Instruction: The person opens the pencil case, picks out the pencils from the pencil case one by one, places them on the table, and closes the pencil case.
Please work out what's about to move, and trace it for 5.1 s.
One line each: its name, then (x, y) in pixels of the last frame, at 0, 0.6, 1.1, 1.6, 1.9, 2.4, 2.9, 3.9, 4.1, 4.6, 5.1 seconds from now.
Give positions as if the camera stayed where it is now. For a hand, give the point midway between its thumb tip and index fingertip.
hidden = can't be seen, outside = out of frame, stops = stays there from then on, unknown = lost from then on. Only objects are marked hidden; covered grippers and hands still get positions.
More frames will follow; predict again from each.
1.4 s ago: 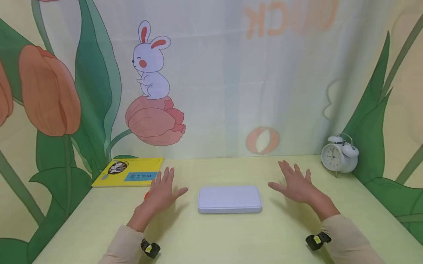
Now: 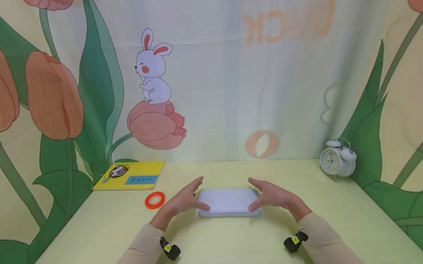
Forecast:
left hand: (208, 186) (209, 193) (209, 194) (207, 200) (207, 200) (205, 201) (205, 200) (204, 189) (205, 189) (206, 192) (206, 193)
right hand: (245, 187) (244, 193) (245, 195) (244, 195) (245, 195) (245, 195) (244, 194) (254, 173) (251, 178) (249, 192) (247, 195)

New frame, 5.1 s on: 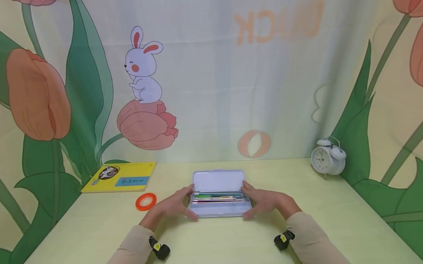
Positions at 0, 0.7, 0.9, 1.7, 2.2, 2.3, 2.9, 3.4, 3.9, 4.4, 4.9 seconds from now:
teal pencil with white eraser: (219, 193) (219, 193) (219, 193) (219, 193) (218, 193) (218, 193) (217, 193) (219, 187) (238, 181) (274, 186) (281, 192)
right hand: (239, 195) (239, 195) (237, 190) (222, 189) (220, 186) (220, 186) (216, 189) (218, 183) (239, 178) (269, 183) (276, 188)

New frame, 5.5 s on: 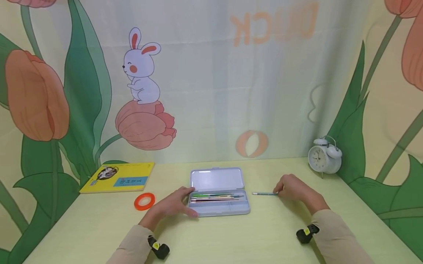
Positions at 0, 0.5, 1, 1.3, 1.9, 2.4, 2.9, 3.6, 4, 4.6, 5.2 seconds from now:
red striped pencil: hidden hidden hidden hidden hidden hidden hidden hidden (214, 199) (215, 198) (233, 194)
right hand: (271, 189) (272, 190) (273, 189) (274, 190) (249, 184) (226, 191) (218, 196) (215, 196) (214, 196) (214, 195) (229, 190)

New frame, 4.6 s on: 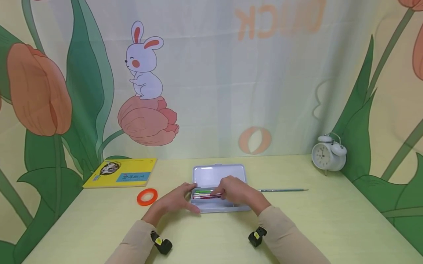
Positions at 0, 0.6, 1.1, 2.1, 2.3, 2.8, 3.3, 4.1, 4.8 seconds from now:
red striped pencil: (217, 194) (236, 191) (268, 191) (282, 196) (282, 195) (281, 193) stops
right hand: (216, 192) (232, 187) (261, 187) (272, 189) (273, 189) (272, 188) (272, 187) (272, 187) (261, 181)

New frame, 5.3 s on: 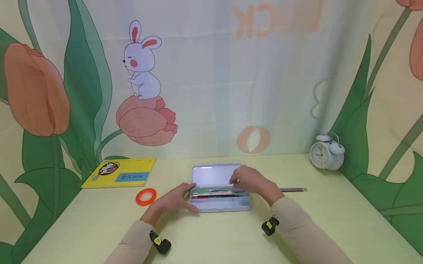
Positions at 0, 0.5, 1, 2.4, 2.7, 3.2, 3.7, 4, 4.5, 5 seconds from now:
black pencil with white eraser: hidden (214, 194) (214, 194) (216, 189) (222, 186) (253, 184) (274, 188) (284, 188) (284, 198) (283, 195)
right hand: (231, 181) (214, 187) (213, 190) (211, 187) (219, 183) (245, 180) (264, 184) (273, 184) (277, 192) (274, 190)

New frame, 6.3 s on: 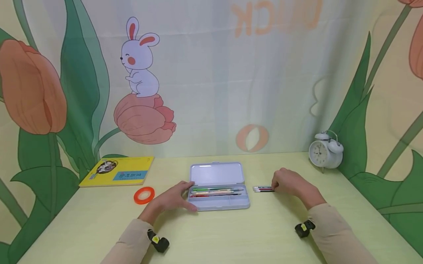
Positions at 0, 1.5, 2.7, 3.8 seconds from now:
right hand: (271, 185) (230, 182) (229, 183) (226, 182)

